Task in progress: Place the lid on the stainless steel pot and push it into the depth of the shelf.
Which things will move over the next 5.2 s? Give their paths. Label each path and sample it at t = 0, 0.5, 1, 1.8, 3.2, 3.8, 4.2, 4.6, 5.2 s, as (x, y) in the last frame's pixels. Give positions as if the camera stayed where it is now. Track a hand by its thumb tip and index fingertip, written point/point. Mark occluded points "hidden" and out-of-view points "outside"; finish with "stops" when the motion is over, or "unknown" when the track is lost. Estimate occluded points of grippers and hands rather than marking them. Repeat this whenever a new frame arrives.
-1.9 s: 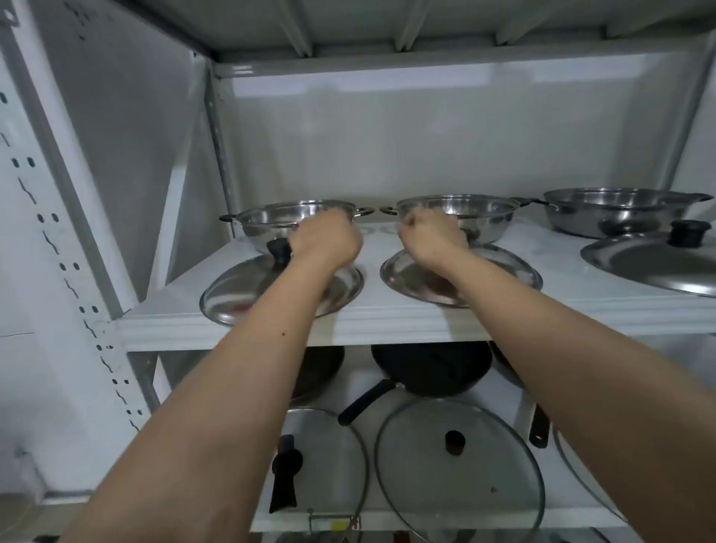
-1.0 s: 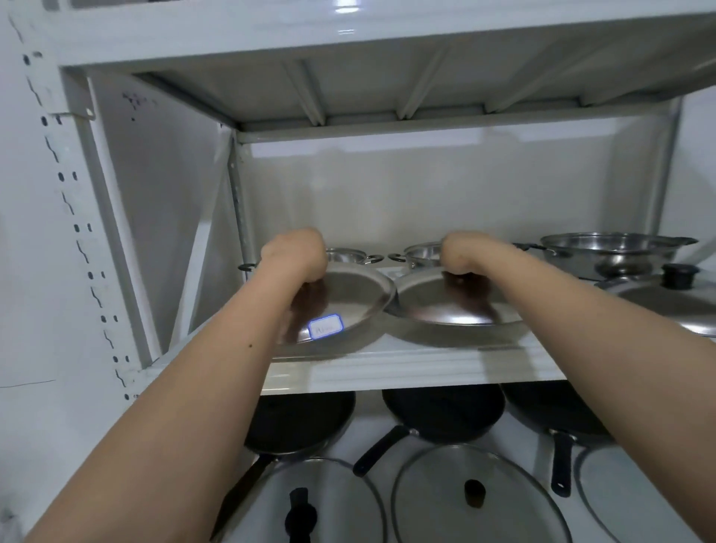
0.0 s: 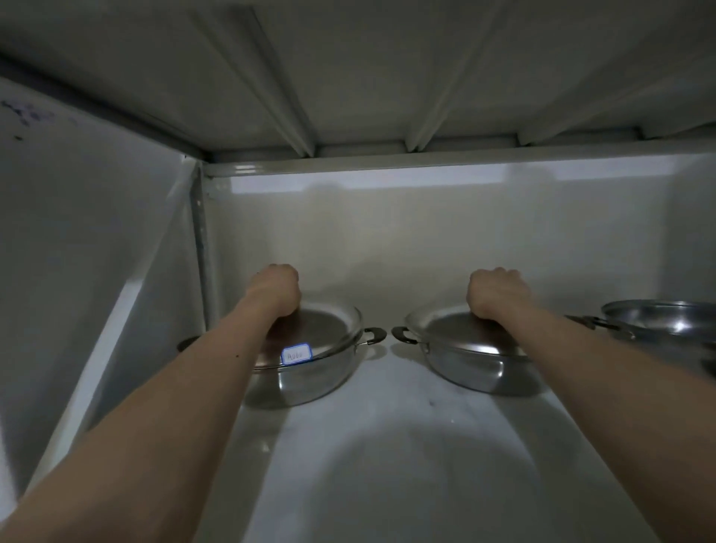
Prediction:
steel lid with blue-edged sticker: (293, 330) (292, 335) (290, 336) (273, 324) stops
left hand: (284, 289)/(289, 282) (285, 294)/(288, 287) (286, 294)/(287, 290) (586, 305)/(569, 288) (649, 284)/(629, 303) (618, 303)/(631, 321) (618, 311)/(644, 320) (622, 314)/(652, 320) (602, 334)/(579, 335)
right hand: (484, 292)/(485, 284) (491, 294)/(490, 286) (491, 298)/(493, 288) (660, 312)/(663, 294) outside (694, 283)/(680, 274) (694, 285)/(683, 283) (695, 286)/(681, 285) (620, 282)/(578, 285)

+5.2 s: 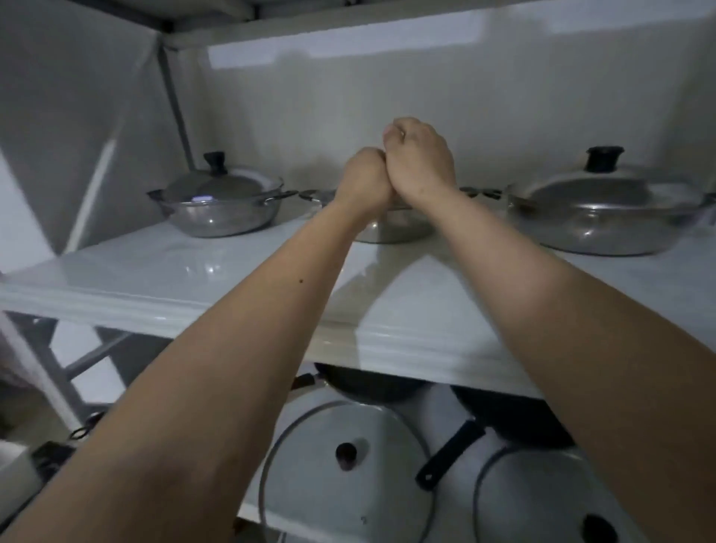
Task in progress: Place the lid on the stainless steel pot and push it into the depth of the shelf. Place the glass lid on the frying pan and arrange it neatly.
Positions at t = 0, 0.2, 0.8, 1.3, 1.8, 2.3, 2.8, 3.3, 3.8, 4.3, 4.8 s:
glass lid with long black handle: hidden (154, 460) (154, 460) (154, 460) (196, 452) (183, 466) (143, 485) (116, 449) (165, 373) (220, 354) (219, 341)
left hand: (390, 176)/(389, 181) (260, 195)/(272, 212) (122, 358)/(152, 370) (163, 379)/(181, 389) (143, 393)/(149, 388) (135, 403)/(148, 390) (114, 406)/(132, 404) (104, 390)/(109, 389) (145, 394)/(151, 393) (161, 388)/(158, 396) (163, 389)/(158, 396)
right hand: (394, 125)/(389, 134) (293, 158)/(288, 164) (155, 357)/(146, 350) (188, 382)/(178, 384) (176, 430)/(204, 416) (163, 443)/(176, 432) (138, 463)/(143, 454) (137, 429)/(136, 425) (175, 349)/(174, 349) (217, 331)/(211, 331) (216, 321)/(211, 318)

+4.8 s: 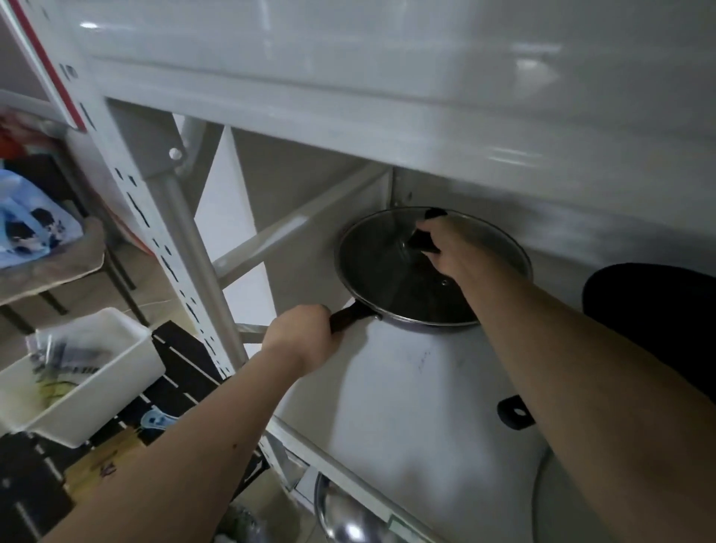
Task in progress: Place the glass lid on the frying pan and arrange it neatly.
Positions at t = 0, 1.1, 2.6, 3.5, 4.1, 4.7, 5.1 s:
glass lid with brown knob: (559, 504) (559, 504) (602, 477) (685, 388) (708, 374) outside outside
left hand: (336, 325)/(325, 331) (606, 422)/(580, 388) (583, 428)/(578, 395) (615, 392)/(586, 386) (623, 397)/(589, 380) (641, 415)/(620, 370) outside
right hand: (421, 229)/(423, 223) outside outside outside outside outside outside

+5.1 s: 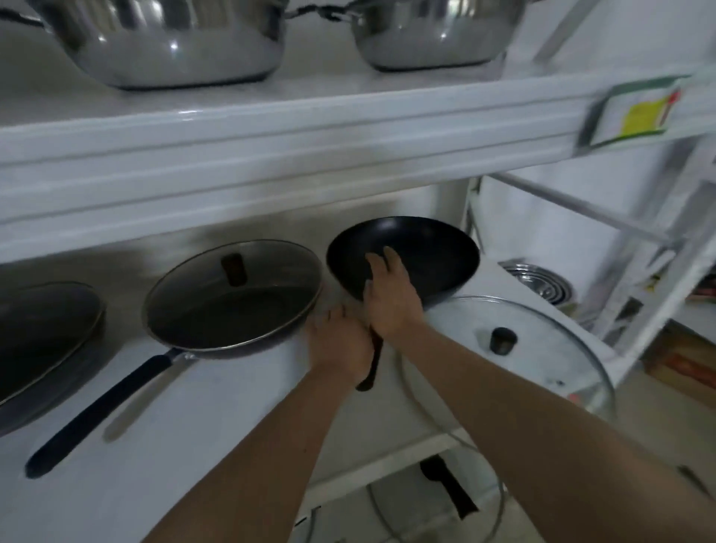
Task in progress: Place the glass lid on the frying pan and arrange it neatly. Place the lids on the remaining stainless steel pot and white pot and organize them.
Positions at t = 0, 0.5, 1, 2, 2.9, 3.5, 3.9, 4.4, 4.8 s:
glass lid with dark knob: (509, 369) (498, 379) (536, 398) (431, 279) (406, 264) (392, 254) (392, 254) (392, 254) hidden
left hand: (359, 329)/(352, 323) (412, 341)/(397, 310) (404, 356)/(393, 315) (382, 320)/(369, 320) (382, 319)/(369, 317) (370, 287)/(352, 292) (122, 344)/(142, 358) outside outside
right hand: (370, 280)/(370, 251) (491, 333)/(486, 323) (543, 346)/(533, 336) (428, 239)/(431, 233) (399, 239)/(398, 225) (358, 236)/(361, 216) (172, 330)/(183, 293) outside outside

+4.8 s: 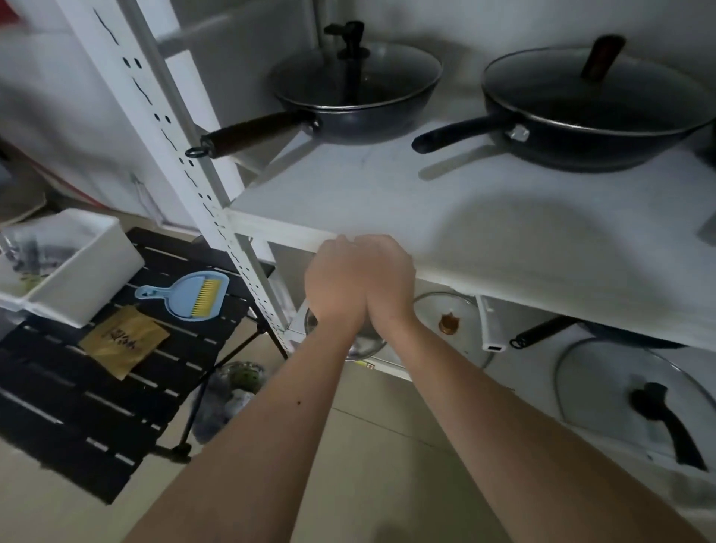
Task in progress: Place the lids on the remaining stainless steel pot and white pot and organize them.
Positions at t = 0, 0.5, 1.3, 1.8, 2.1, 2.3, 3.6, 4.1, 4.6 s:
small steel lid with black knob: (358, 339) (358, 339) (358, 339) (353, 334) (352, 321) (353, 302) (368, 248) (362, 246) (362, 244)
glass lid with amber knob: (447, 330) (447, 330) (447, 330) (438, 343) (426, 336) (411, 317) (478, 256) stops
left hand: (335, 235)/(353, 257) (361, 282)/(371, 297) (368, 296)/(357, 282) (350, 311)/(349, 306) (353, 290)/(350, 287) (354, 263)/(347, 269) (372, 228)/(370, 224) (366, 227)/(365, 224) (372, 230)/(365, 225)
right hand: (372, 249)/(354, 242) (382, 290)/(371, 288) (413, 285)/(416, 277) (448, 320)/(445, 328) (431, 317)/(428, 316) (409, 287)/(412, 293) (481, 233)/(482, 229) (481, 237)/(483, 230) (479, 240)/(483, 232)

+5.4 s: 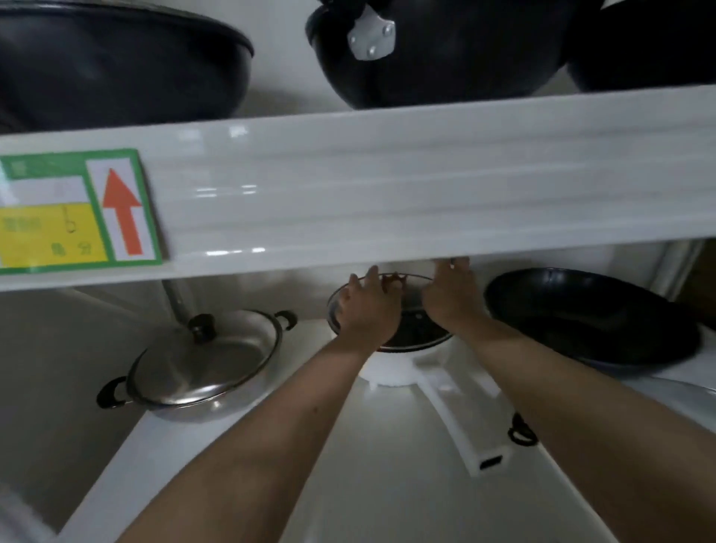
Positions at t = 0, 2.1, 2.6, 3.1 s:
large glass lid with black handle: (677, 397) (639, 328) (625, 321) (612, 314)
left hand: (392, 285)/(372, 270) (567, 379)/(550, 368) unknown
right hand: (431, 283)/(434, 258) (626, 283)/(624, 288) unknown

